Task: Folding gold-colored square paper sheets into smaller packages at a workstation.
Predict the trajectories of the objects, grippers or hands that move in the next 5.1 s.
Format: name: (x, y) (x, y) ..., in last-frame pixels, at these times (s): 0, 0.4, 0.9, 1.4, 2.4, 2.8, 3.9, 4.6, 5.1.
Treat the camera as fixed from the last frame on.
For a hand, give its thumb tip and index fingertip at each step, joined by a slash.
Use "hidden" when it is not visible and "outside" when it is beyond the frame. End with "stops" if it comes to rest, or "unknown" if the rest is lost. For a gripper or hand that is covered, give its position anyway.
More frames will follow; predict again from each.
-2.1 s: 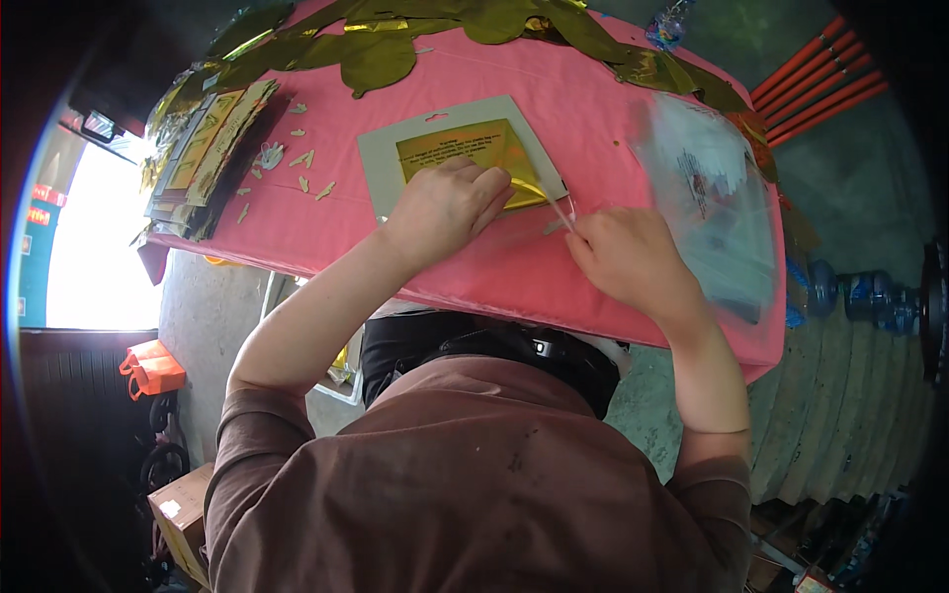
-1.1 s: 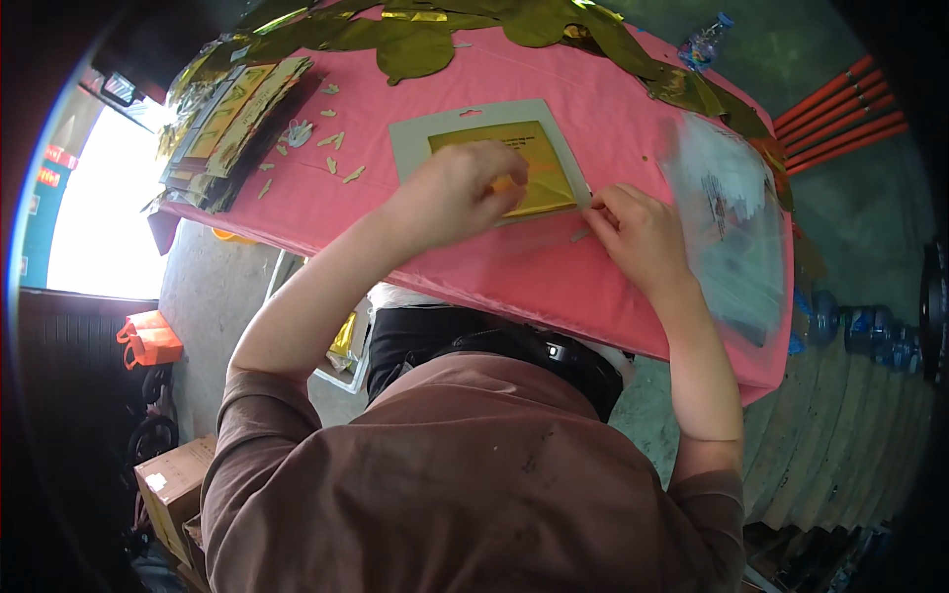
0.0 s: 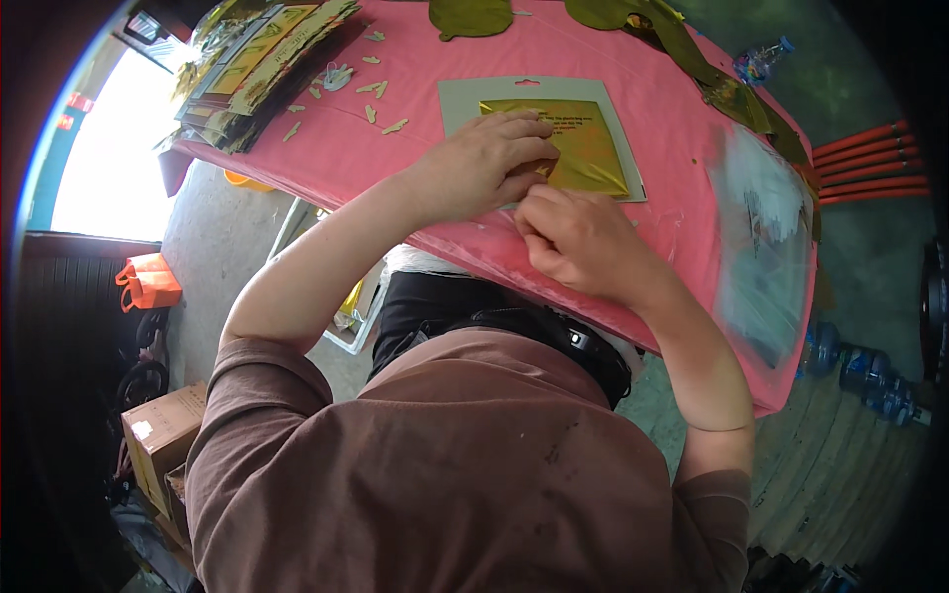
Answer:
gold foil packet with grey backing card: (546, 144) (547, 145) (541, 153) (519, 156) (511, 153) (507, 159) (565, 87) (540, 91) (567, 61)
left hand: (533, 176)/(551, 153) (537, 177)/(554, 153) (495, 256)/(506, 225) (473, 214)/(468, 204) (439, 199)/(417, 167) (443, 220)/(426, 184) (476, 96)/(480, 88) (474, 96)/(476, 95) (495, 119)/(506, 97)
right hand: (536, 237)/(536, 229) (835, 274)/(842, 282) (693, 264)/(694, 259) (621, 221)/(619, 205) (607, 190)/(625, 192) (606, 184)/(618, 194) (632, 151)/(624, 140) (630, 146)/(623, 133) (651, 147)/(643, 131)

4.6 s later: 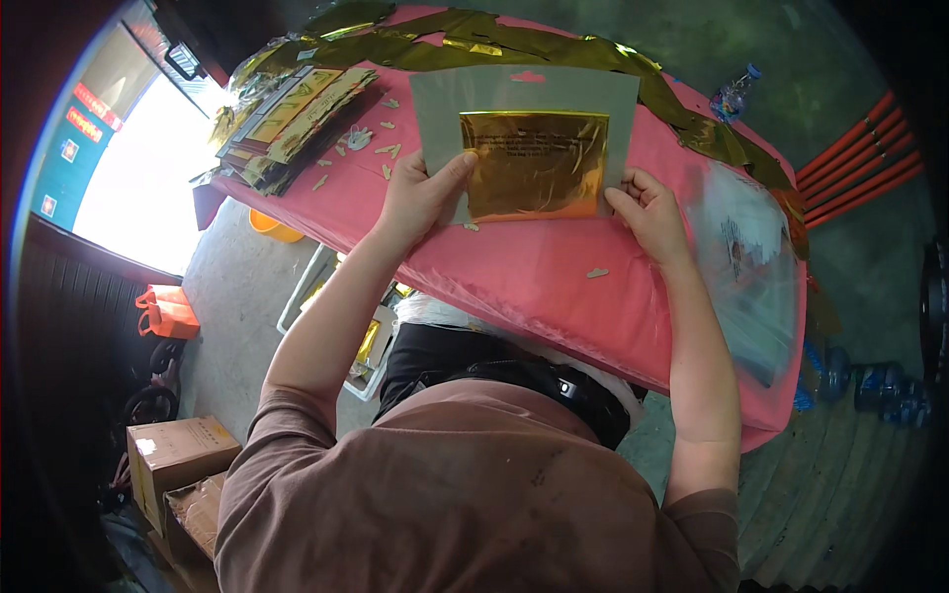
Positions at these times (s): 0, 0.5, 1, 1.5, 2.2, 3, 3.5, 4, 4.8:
gold foil packet with grey backing card: (528, 151) (546, 122) (241, 275) (369, 280) hidden hidden hidden hidden hidden
gold foil letter A balloon: hidden hidden hidden hidden hidden (485, 83) (438, 6) outside (466, 28)
left hand: (472, 157)/(475, 157) (487, 175)/(498, 157) (245, 293)/(255, 288) (338, 285)/(350, 285) (417, 302)/(423, 309) (472, 93)/(465, 93) outside unknown
right hand: (609, 194)/(603, 182) (624, 190)/(617, 178) (624, 184)/(608, 186) (625, 190)/(612, 191) (582, 202)/(577, 187) (546, 159)/(545, 148) (484, 114)/(491, 92) (477, 116)/(484, 95) (519, 31)/(518, 36)

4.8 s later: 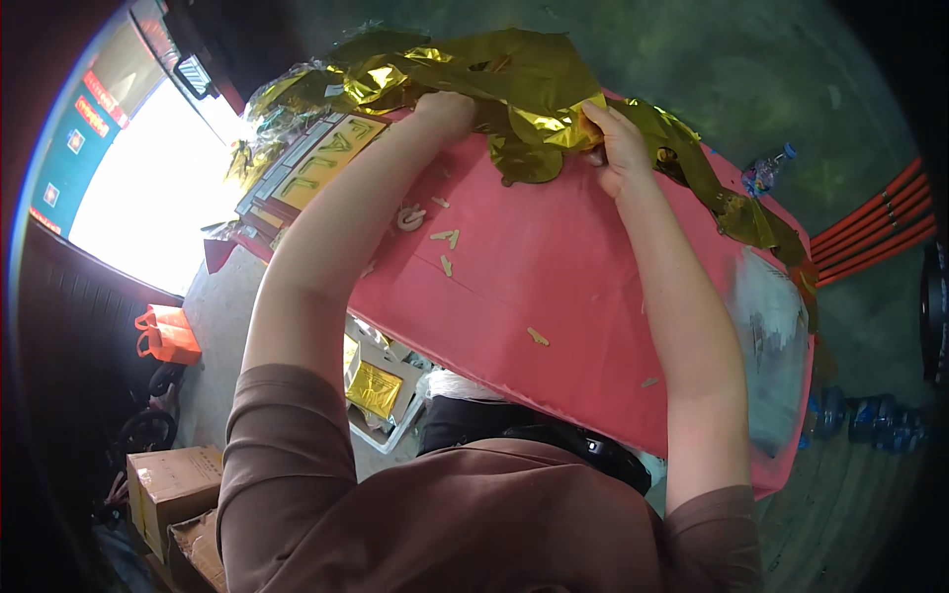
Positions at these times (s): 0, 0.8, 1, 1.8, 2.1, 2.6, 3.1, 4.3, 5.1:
gold foil letter A balloon: (519, 86) (583, 267) (589, 278) (581, 264) (584, 267) (583, 274) (564, 284) (573, 286) (573, 286)
left hand: (468, 128)/(466, 118) (485, 102)/(478, 88) (542, 194)/(541, 167) (450, 327)/(462, 314) (509, 275)/(507, 253) (535, 249)/(531, 237) (568, 243)/(570, 213) (568, 243)/(573, 210) (561, 146)/(574, 120)
right hand: (582, 104)/(581, 109) (702, 358)/(695, 359) (697, 369)/(697, 359) (626, 261)/(639, 229) (631, 260)/(642, 226) (671, 211)/(671, 206) (593, 130)/(601, 121) (564, 141)/(567, 127) (583, 134)/(606, 142)

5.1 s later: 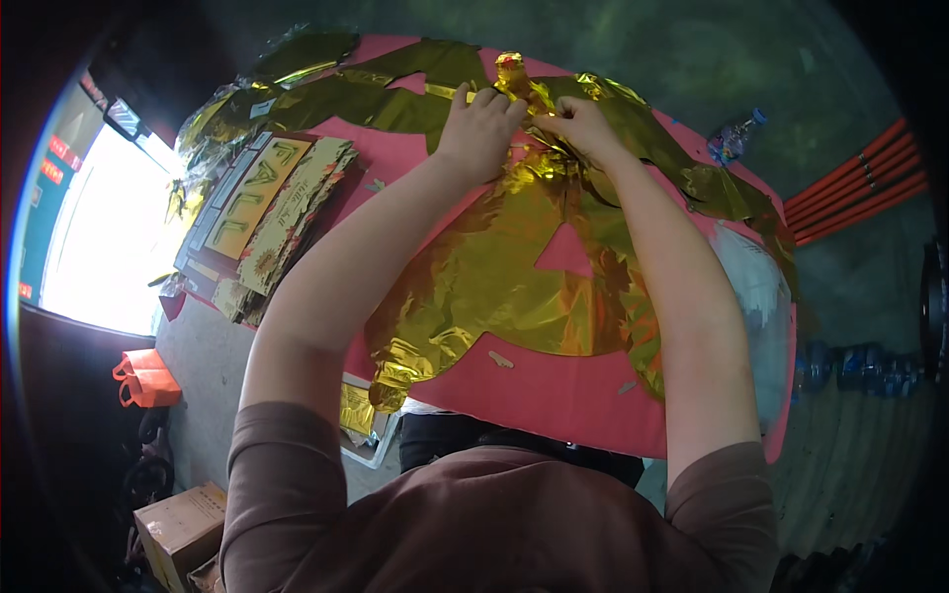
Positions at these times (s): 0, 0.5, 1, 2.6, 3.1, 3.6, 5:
gold foil letter F balloon: (593, 130) (699, 135) (799, 155) (553, 300) (547, 294) (543, 291) (545, 281)
left hand: (508, 136)/(521, 106) (461, 70)/(454, 61) (506, 86)/(483, 66) (503, 260)/(513, 213) (503, 261)/(511, 206) (531, 205)/(535, 192) (525, 204)/(531, 193)
right hand: (533, 119)/(559, 125) (833, 157)/(826, 156) (890, 173)/(883, 167) (516, 254)/(529, 203) (511, 258)/(524, 206) (501, 263)/(520, 210) (683, 180)/(692, 191)

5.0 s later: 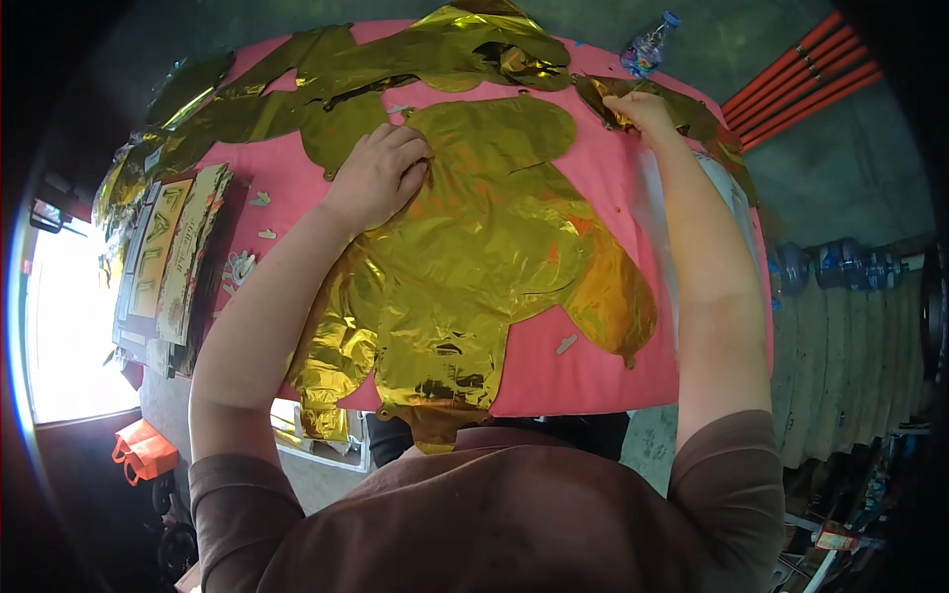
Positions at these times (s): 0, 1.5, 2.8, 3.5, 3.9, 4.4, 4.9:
gold foil letter L balloon: (667, 113) (629, 94) (714, 85) outside (410, 191) (436, 296) (428, 314)
right hand: (602, 101)/(615, 111) (626, 91)/(634, 89) (757, 63)/(747, 65) unknown

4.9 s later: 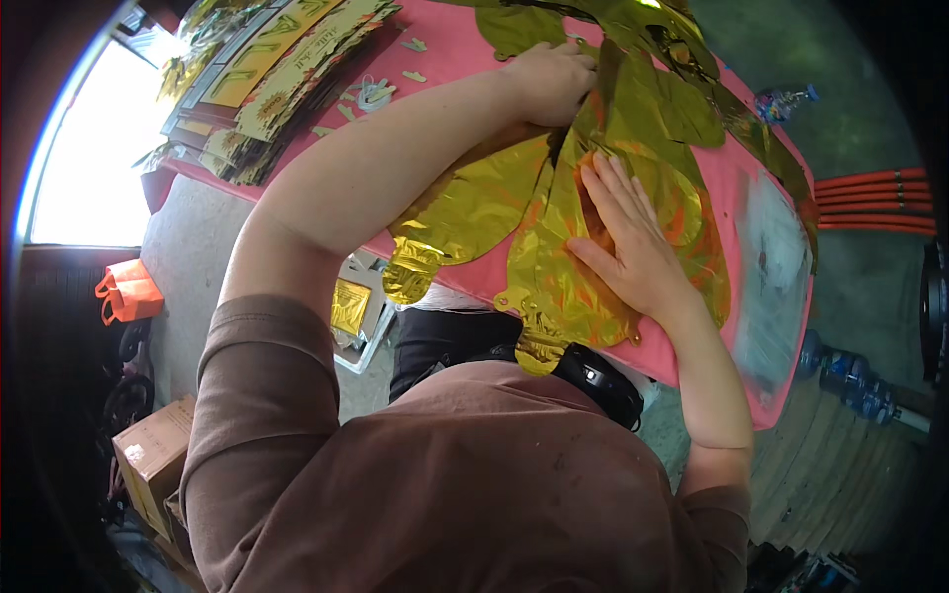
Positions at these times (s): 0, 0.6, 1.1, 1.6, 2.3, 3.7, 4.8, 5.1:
left hand: (585, 107)/(586, 86) (588, 111)/(594, 91) (583, 110)/(585, 92) (578, 103)/(591, 80) (562, 110)/(577, 86) (576, 109)/(602, 63) (559, 92)/(584, 59) (560, 90)/(585, 58)
right hand: (578, 239)/(591, 167) (576, 257)/(590, 177) (548, 241)/(578, 161) (535, 238)/(569, 159) (541, 236)/(577, 162) (542, 233)/(577, 159) (525, 229)/(566, 157) (525, 222)/(567, 152)

